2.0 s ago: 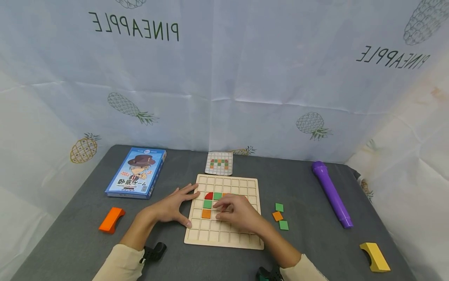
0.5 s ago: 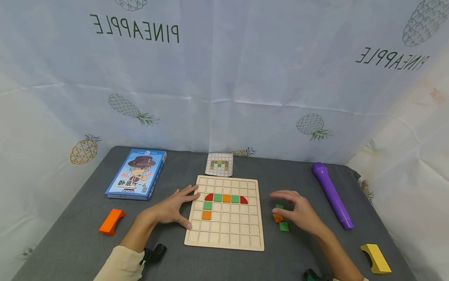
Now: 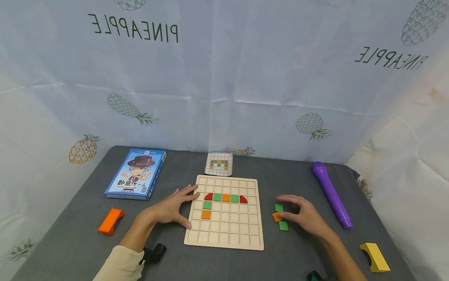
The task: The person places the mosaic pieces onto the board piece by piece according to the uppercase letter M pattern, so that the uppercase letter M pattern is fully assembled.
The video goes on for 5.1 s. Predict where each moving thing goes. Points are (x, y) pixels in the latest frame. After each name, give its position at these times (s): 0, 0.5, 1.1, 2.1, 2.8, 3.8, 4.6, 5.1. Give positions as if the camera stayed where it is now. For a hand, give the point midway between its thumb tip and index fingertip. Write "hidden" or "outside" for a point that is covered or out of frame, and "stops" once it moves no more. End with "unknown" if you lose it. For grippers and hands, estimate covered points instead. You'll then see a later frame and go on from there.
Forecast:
green square mosaic tile: (279, 208) (279, 208) (279, 209) (274, 205) (252, 206) (229, 207) stops
right hand: (279, 208) (277, 211) (277, 214) (274, 209) (251, 209) (227, 211) stops

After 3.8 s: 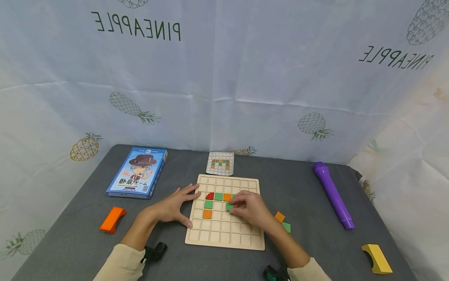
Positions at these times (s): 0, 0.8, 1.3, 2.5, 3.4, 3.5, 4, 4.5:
right hand: (228, 211) (226, 211) (226, 212) (245, 210) (281, 216) (284, 218) (287, 227) (286, 229)

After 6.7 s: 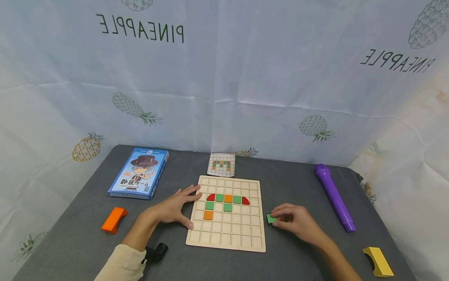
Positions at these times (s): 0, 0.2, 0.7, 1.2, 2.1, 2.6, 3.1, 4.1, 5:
green square mosaic tile: (272, 219) (267, 218) (255, 213) (250, 210) (246, 209) stops
right hand: (272, 224) (267, 223) (255, 218) (249, 214) (246, 215) (246, 215) (247, 215) (271, 214) (279, 222)

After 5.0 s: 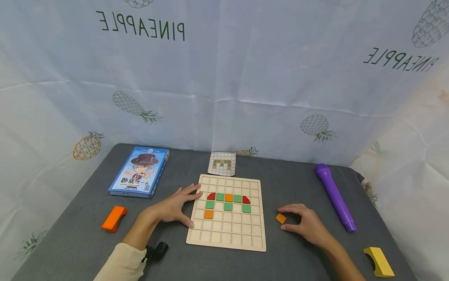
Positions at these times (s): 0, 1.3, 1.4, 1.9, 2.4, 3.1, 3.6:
orange square mosaic tile: (281, 219) (283, 215) (283, 214) (273, 215) (258, 217) (249, 218) hidden
right hand: (280, 221) (282, 219) (282, 219) (273, 220) (258, 221) (249, 224) unknown

